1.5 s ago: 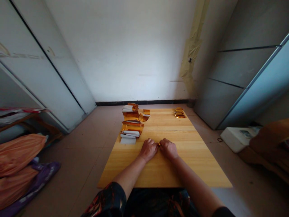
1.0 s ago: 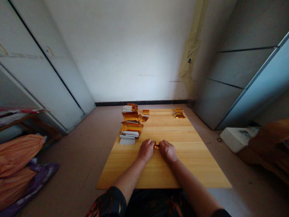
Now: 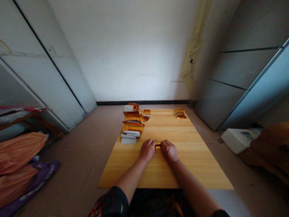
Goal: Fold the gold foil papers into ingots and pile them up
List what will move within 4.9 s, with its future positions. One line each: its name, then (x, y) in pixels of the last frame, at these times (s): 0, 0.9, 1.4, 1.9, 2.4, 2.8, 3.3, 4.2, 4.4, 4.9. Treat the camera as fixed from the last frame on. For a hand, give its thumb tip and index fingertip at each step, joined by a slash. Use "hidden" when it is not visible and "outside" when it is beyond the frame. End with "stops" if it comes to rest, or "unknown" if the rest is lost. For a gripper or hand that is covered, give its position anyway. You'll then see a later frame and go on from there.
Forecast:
folded gold foil ingot: (158, 145) (161, 144) (163, 142) (185, 122) (183, 120) stops
white-backed gold foil sheet: hidden hidden hidden hidden hidden hidden hidden hidden (134, 135) (140, 128)
left hand: (153, 145)/(156, 141) (153, 144)/(155, 144) (156, 142)/(158, 143) (155, 147)/(157, 145) (155, 148)/(157, 148) (155, 149)/(157, 149) (155, 149)/(157, 150) (132, 134)/(134, 136) (132, 135)/(134, 137) (136, 129)/(135, 130)
right hand: (163, 144)/(162, 146) (167, 145)/(165, 145) (170, 143)/(168, 145) (190, 124)/(189, 125) (188, 122)/(187, 122) (188, 120)/(188, 121) (189, 121)/(189, 122) (161, 142)/(160, 144) stops

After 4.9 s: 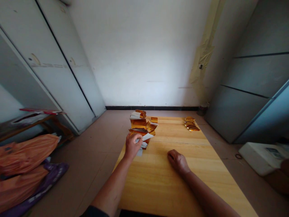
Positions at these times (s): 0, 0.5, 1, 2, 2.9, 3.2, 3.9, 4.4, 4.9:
white-backed gold foil sheet: (146, 137) (161, 147) (165, 165) (167, 169) (165, 158) (164, 160) (163, 158) stops
left hand: (142, 138)/(142, 139) (156, 150)/(155, 147) (162, 167)/(162, 182) (160, 166)/(165, 164) (158, 158)/(160, 151) (157, 160)/(161, 148) (154, 154)/(158, 146) (154, 153)/(157, 146) (159, 153)/(161, 153)
right hand: (169, 155)/(168, 157) (168, 151)/(165, 147) (170, 153)/(168, 151) (169, 175)/(167, 165) (169, 160)/(169, 152) (171, 156)/(169, 151) (169, 152)/(166, 150) stops

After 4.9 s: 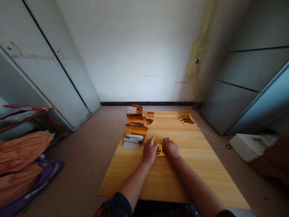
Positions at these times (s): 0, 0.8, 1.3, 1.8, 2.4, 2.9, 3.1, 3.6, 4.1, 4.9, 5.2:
left hand: (156, 146)/(158, 146) (159, 154)/(160, 148) (156, 155)/(160, 147) (154, 156)/(160, 147) (153, 157)/(160, 147) (152, 157)/(160, 147) (152, 157)/(159, 147) (154, 158)/(160, 147) (159, 158)/(159, 147) (159, 160)/(160, 150) (158, 155)/(160, 150)
right hand: (165, 144)/(164, 144) (168, 145)/(165, 142) (165, 153)/(161, 155) (159, 157)/(162, 155) (160, 157)/(162, 154) (167, 156)/(166, 153) (170, 155)/(168, 153) (171, 153)/(168, 151) (167, 157)/(166, 156) (166, 153)/(165, 153) (164, 156)/(163, 153)

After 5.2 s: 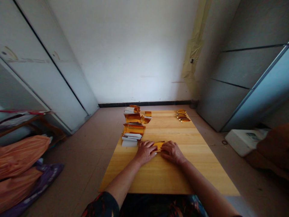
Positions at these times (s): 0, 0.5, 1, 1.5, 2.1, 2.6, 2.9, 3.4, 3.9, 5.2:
left hand: (156, 152)/(158, 148) (153, 147)/(155, 145) (151, 146)/(151, 139) (151, 144)/(150, 139) (151, 144)/(151, 138) (151, 144)/(152, 139) (151, 143)/(152, 140) (154, 144)/(155, 144) (154, 146)/(155, 147) (149, 146)/(156, 146)
right hand: (162, 153)/(161, 150) (162, 144)/(162, 145) (163, 143)/(163, 145) (163, 142)/(163, 145) (163, 143)/(163, 145) (163, 143)/(163, 144) (163, 143)/(163, 144) (163, 143)/(163, 145) (161, 145)/(162, 144) (169, 147)/(165, 144)

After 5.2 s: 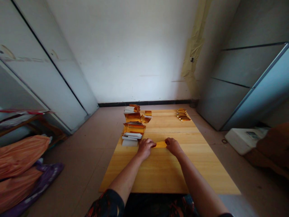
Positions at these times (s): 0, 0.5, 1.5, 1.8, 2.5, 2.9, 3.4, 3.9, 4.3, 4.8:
left hand: (149, 146)/(156, 145) (152, 146)/(156, 145) (152, 148)/(156, 144) (153, 148)/(156, 147) (154, 151)/(156, 153) (154, 149)/(156, 152) (153, 146)/(156, 147) (154, 147)/(155, 147) (153, 147)/(156, 148) (155, 148)/(157, 150)
right hand: (170, 146)/(165, 143) (170, 145)/(166, 142) (167, 146)/(166, 144) (167, 148)/(162, 141) (166, 150)/(165, 149) (165, 150)/(164, 150) (165, 145)/(164, 146) (165, 145)/(165, 146) (165, 145)/(166, 145) (168, 144)/(167, 145)

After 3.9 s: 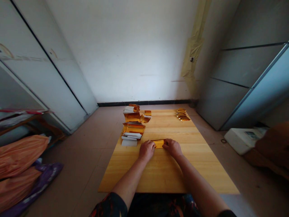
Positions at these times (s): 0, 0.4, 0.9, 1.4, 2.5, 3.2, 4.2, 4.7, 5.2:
left hand: (153, 146)/(155, 147) (153, 146)/(155, 148) (155, 147)/(156, 150) (155, 150)/(158, 150) (153, 151)/(154, 153) (154, 147)/(156, 146) (154, 150)/(155, 141) stops

